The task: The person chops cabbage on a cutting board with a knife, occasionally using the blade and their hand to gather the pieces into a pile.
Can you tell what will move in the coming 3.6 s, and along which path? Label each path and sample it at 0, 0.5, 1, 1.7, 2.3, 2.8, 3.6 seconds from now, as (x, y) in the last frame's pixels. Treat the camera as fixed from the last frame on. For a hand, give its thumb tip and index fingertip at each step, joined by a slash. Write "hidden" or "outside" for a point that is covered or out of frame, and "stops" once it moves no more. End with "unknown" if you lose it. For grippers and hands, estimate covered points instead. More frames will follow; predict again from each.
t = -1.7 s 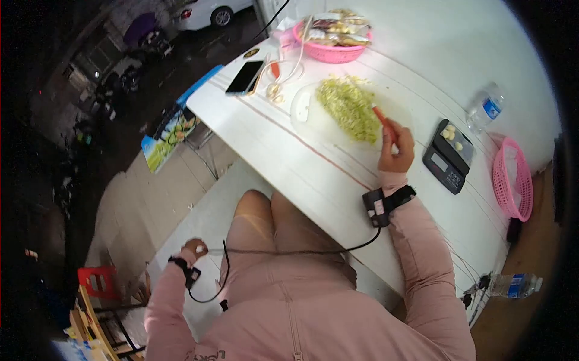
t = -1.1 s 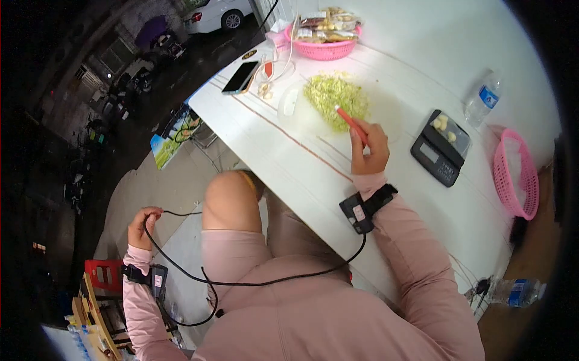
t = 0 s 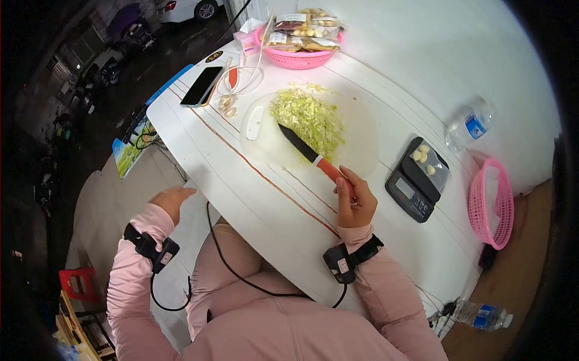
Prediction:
knife with orange handle: (318, 160) (302, 171) (320, 161) (318, 161) (321, 161) (322, 160) (326, 158)
left hand: (174, 206)/(195, 192) (243, 152)/(243, 142) (253, 133)/(252, 131) (276, 175)/(280, 169) (280, 167)/(282, 166) (279, 169)/(280, 166) (266, 157)/(276, 152)
right hand: (338, 182)/(341, 171) (327, 184)/(328, 174) (342, 178)/(343, 170) (342, 177)/(342, 169) (342, 178)/(343, 170) (343, 176)/(344, 169) (346, 174)/(348, 169)

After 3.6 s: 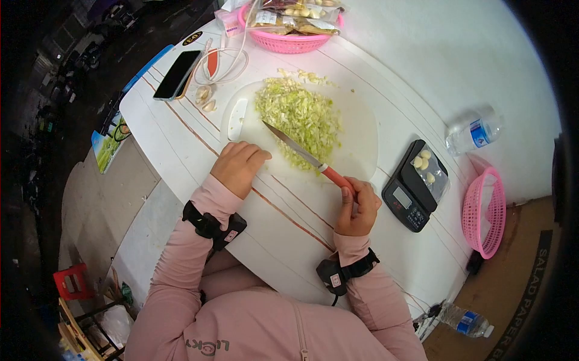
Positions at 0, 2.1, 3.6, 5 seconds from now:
knife with orange handle: (321, 167) (320, 166) (327, 165) (348, 159)
left hand: (252, 164)/(264, 159) (268, 191)/(283, 183) (287, 167)/(289, 161) (310, 164)/(318, 160)
right hand: (344, 187)/(346, 180) (342, 189)/(346, 180) (348, 188)/(352, 180) (363, 187)/(364, 180)

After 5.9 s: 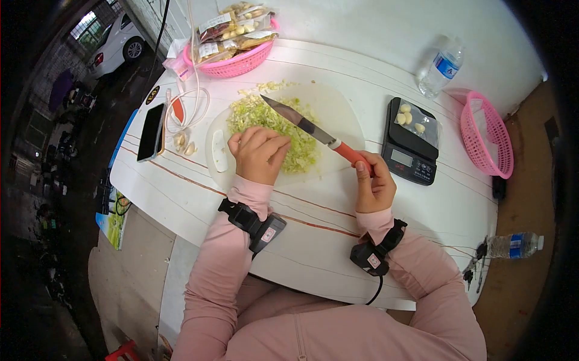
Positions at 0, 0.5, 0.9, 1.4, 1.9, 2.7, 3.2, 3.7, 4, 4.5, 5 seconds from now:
knife with orange handle: (332, 143) (332, 144) (332, 143) (332, 143) (331, 144) (333, 143) (333, 143) (318, 149) (297, 171) (290, 179) (286, 182)
small green cabbage piece: hidden hidden hidden hidden hidden hidden (251, 147) (257, 163) stops
left hand: (288, 148)/(286, 141) (293, 148)/(289, 141) (271, 135)/(265, 130) (279, 134)/(275, 131) (292, 144)/(285, 132) (274, 136)/(269, 127) (246, 152)/(244, 144) (251, 165)/(251, 162) stops
right hand: (357, 162)/(354, 156) (356, 162)/(354, 155) (356, 163)/(354, 156) (356, 162)/(354, 155) (356, 162)/(353, 156) (356, 162)/(354, 156) (356, 162)/(353, 155) (343, 175)/(344, 164) (324, 196)/(326, 180) (315, 203)/(311, 186) (311, 208)/(305, 189)

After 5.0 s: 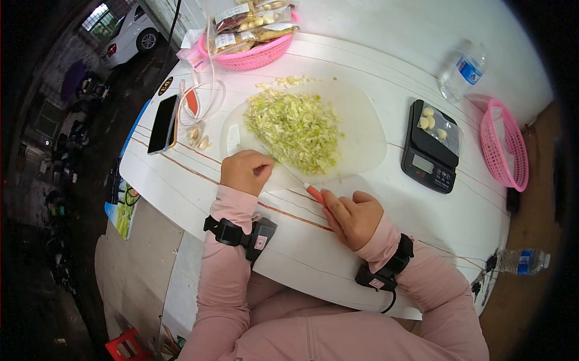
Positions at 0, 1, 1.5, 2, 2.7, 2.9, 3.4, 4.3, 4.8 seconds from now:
knife with orange handle: (304, 184) (306, 186) (302, 189) (309, 181) (302, 189) (302, 187) (313, 177) stops
left hand: (269, 165)/(270, 164) (268, 167)/(268, 162) (266, 169)/(268, 164) (265, 169)/(268, 164) (265, 169)/(267, 166) (264, 169)/(266, 166) (263, 159)/(264, 155) (252, 153)/(255, 145) (263, 159)/(265, 154)
right hand: (329, 212)/(324, 192) (330, 212)/(325, 192) (332, 221)/(322, 196) (331, 209)/(329, 189) (325, 217)/(321, 197) (323, 214)/(321, 194) (334, 208)/(334, 189) stops

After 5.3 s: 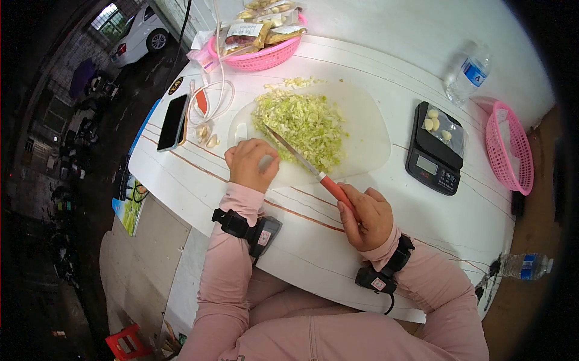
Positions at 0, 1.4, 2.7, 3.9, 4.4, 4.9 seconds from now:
knife with orange handle: (319, 175) (315, 177) (317, 177) (322, 171) (314, 179) (310, 183)
left hand: (274, 161)/(273, 158) (275, 160)/(275, 155) (276, 162)/(278, 157) (271, 152)/(271, 147) (255, 146)/(255, 141) (252, 142)/(251, 140)

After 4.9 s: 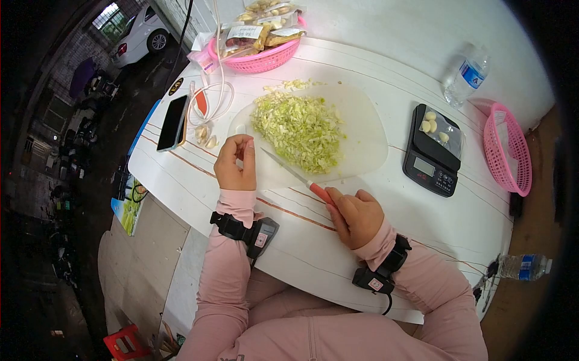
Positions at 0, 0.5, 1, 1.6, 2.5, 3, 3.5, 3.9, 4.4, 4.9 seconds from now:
knife with orange handle: (308, 183) (316, 174) (328, 164) (328, 165) (329, 163) (329, 163) (326, 166) stops
left hand: (251, 142)/(250, 141) (260, 145)/(260, 143) (280, 162)/(298, 142) (280, 162)/(288, 130) (276, 161)/(286, 132) (273, 158)/(277, 136) (286, 163)/(281, 161) (281, 169)/(301, 156) (274, 164)/(294, 144) (267, 158)/(275, 136)
right hand: (330, 207)/(330, 190) (336, 204)/(335, 185) (349, 194)/(347, 178) (347, 193)/(346, 179) (348, 190)/(348, 176) (349, 193)/(347, 177) stops

